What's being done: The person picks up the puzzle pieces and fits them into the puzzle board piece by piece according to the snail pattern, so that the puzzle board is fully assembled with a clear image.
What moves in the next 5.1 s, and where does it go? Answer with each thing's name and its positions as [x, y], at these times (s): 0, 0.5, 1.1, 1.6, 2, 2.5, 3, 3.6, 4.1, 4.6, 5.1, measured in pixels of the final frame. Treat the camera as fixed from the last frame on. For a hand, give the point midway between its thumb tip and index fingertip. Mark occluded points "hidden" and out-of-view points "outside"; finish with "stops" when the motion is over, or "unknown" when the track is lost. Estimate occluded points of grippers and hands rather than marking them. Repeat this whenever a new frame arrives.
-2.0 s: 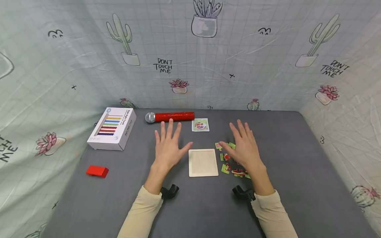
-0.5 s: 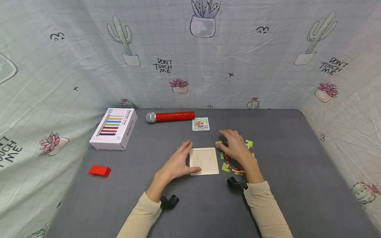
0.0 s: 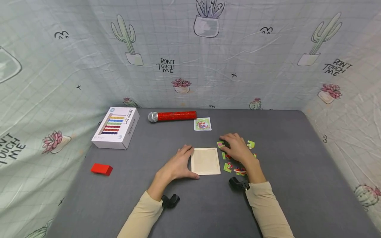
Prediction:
pale green and pink corner puzzle piece: [220, 144] [221, 144] [221, 144] [218, 143] [212, 147] [204, 150] [199, 153] stops
right hand: [219, 143] [219, 145] [218, 143] [217, 143] [210, 145] [204, 148] [200, 150] [199, 150] [199, 152] [198, 153] [201, 148]

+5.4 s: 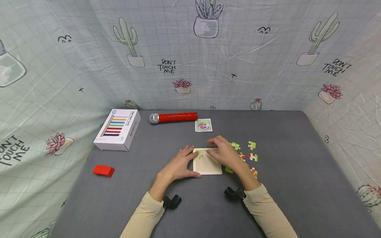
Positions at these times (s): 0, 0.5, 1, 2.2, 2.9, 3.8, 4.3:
green edge puzzle piece with red tab: [236, 145] [236, 145] [236, 145] [235, 144] [235, 144] [231, 143] [224, 145]
right hand: [206, 147] [216, 144] [226, 142] [234, 145] [234, 145] [233, 143] [225, 145]

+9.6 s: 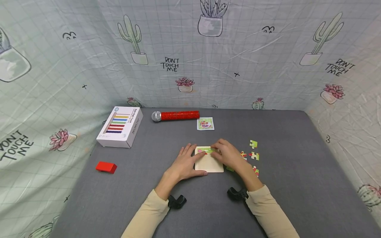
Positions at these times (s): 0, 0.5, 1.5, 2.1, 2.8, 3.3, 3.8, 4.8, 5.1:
green and white corner puzzle piece: [254, 143] [254, 143] [254, 143] [254, 143] [253, 143] [254, 143] [254, 143] [243, 142] [239, 143]
right hand: [209, 152] [215, 149] [238, 139] [249, 140] [254, 143] [254, 144] [255, 142] [243, 140] [240, 141]

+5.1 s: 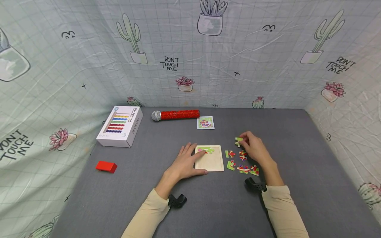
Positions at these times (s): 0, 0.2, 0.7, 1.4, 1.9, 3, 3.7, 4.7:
green and white corner puzzle piece: [239, 141] [236, 142] [228, 144] [218, 149] stops
right hand: [240, 140] [236, 140] [228, 143] [218, 148] [215, 149] stops

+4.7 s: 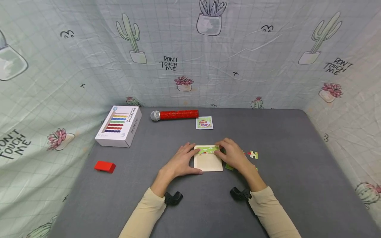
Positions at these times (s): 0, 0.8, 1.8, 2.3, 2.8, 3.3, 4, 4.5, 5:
green and red edge puzzle piece: [229, 154] [229, 154] [229, 153] [229, 152] [225, 150] [216, 149] [204, 153] [201, 155] [201, 156]
right hand: [214, 149] [223, 151] [228, 153] [228, 152] [226, 149] [217, 149] [206, 152] [202, 155] [201, 155]

